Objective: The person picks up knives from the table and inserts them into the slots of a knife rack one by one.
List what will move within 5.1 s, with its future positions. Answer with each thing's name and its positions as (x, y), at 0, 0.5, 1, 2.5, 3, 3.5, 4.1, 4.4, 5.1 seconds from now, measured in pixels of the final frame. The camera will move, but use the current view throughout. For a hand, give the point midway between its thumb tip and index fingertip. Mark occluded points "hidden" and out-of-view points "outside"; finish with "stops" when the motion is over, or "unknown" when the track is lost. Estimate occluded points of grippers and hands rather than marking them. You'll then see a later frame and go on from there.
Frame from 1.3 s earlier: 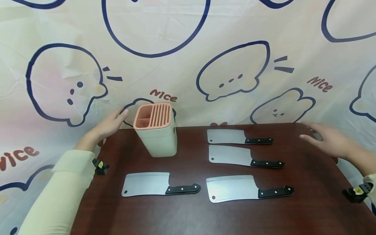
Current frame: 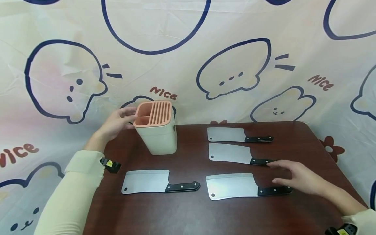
cleaver with black handle: (246, 187) (246, 187) (246, 186) (249, 182) (247, 176) (245, 167) (247, 152) (246, 143) (233, 134)
left hand: (134, 111) (134, 112) (134, 112) (135, 112) (135, 112) (135, 112) (126, 102) (130, 96) (170, 103)
right hand: (266, 173) (261, 186) (261, 191) (279, 187) (276, 167) (265, 152) (265, 128) (261, 116) (241, 103)

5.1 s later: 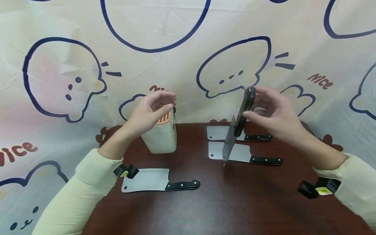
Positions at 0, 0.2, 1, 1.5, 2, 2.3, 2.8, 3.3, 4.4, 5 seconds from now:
cleaver with black handle: (234, 133) (229, 131) (220, 131) (220, 133) (218, 134) (216, 135) (208, 133) (190, 125) (157, 77) (150, 71)
left hand: (170, 102) (181, 106) (212, 115) (216, 117) (216, 119) (215, 119) (205, 116) (184, 107) (142, 50) (134, 46)
right hand: (242, 102) (235, 101) (221, 102) (220, 102) (217, 103) (217, 103) (229, 113) (251, 135) (265, 162) (264, 163)

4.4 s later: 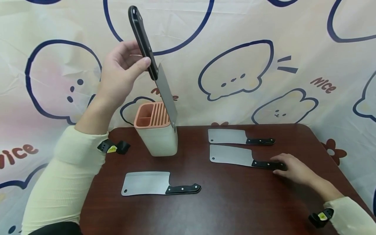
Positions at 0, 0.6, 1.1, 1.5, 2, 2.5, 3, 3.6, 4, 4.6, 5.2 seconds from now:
cleaver with black handle: (159, 80) (153, 73) (154, 79) (158, 86) (162, 95) (165, 103) (167, 109) (169, 113) stops
cleaver with black handle: (244, 157) (244, 157) (244, 157) (245, 157) (249, 157) (255, 152) (263, 148) (273, 148) (273, 144) (268, 136) (257, 132)
left hand: (144, 52) (136, 48) (141, 55) (148, 66) (155, 77) (158, 88) (161, 96) (163, 104) (164, 103) (153, 91) (175, 95)
right hand: (267, 166) (266, 167) (267, 167) (268, 168) (274, 165) (283, 153) (289, 142) (297, 132) (294, 126) (283, 115) (265, 108)

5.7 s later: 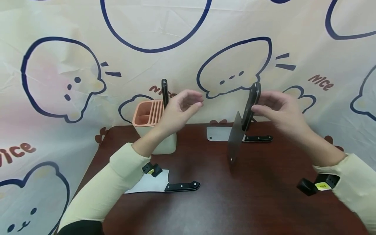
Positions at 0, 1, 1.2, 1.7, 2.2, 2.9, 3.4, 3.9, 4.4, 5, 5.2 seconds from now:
cleaver with black handle: (241, 129) (229, 131) (228, 132) (225, 134) (216, 137) (200, 138) (176, 142) (155, 135) (146, 119) (141, 100) (139, 94)
left hand: (198, 100) (228, 117) (228, 117) (224, 118) (215, 120) (196, 122) (170, 127) (147, 116) (132, 96) (124, 74) (123, 68)
right hand: (247, 103) (231, 103) (229, 104) (229, 104) (234, 106) (236, 121) (241, 128) (251, 132) (256, 137) (257, 143) (256, 145)

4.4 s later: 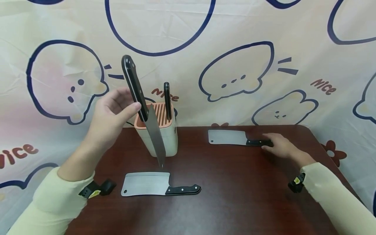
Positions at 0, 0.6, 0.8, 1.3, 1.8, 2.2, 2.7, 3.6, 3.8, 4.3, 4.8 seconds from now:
cleaver with black handle: hidden hidden (142, 96) (142, 85) (144, 82) (146, 81) (152, 84) (160, 97) (161, 101) (163, 107) (164, 112)
cleaver with black handle: (239, 138) (240, 138) (241, 138) (241, 139) (244, 139) (250, 138) (254, 136) (266, 136) (267, 136) (270, 136) (270, 134)
left hand: (135, 98) (128, 77) (127, 71) (130, 60) (132, 57) (135, 57) (141, 63) (151, 80) (152, 84) (154, 93) (156, 100)
right hand: (258, 141) (258, 147) (258, 148) (258, 150) (263, 150) (271, 143) (277, 129) (285, 118) (287, 116) (288, 112) (285, 109)

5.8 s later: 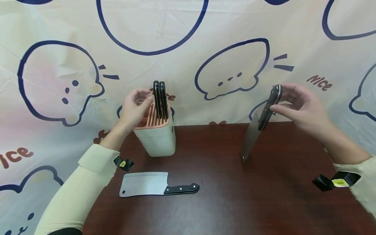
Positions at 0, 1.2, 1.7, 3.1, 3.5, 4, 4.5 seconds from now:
cleaver with black handle: (257, 129) (233, 127) (225, 130) (212, 132) (205, 131) (192, 131) (179, 130)
left hand: (148, 95) (189, 102) (205, 111) (211, 118) (202, 115) (187, 114) (173, 113)
right hand: (269, 98) (234, 98) (222, 103) (212, 102) (210, 108) (207, 126) (202, 143)

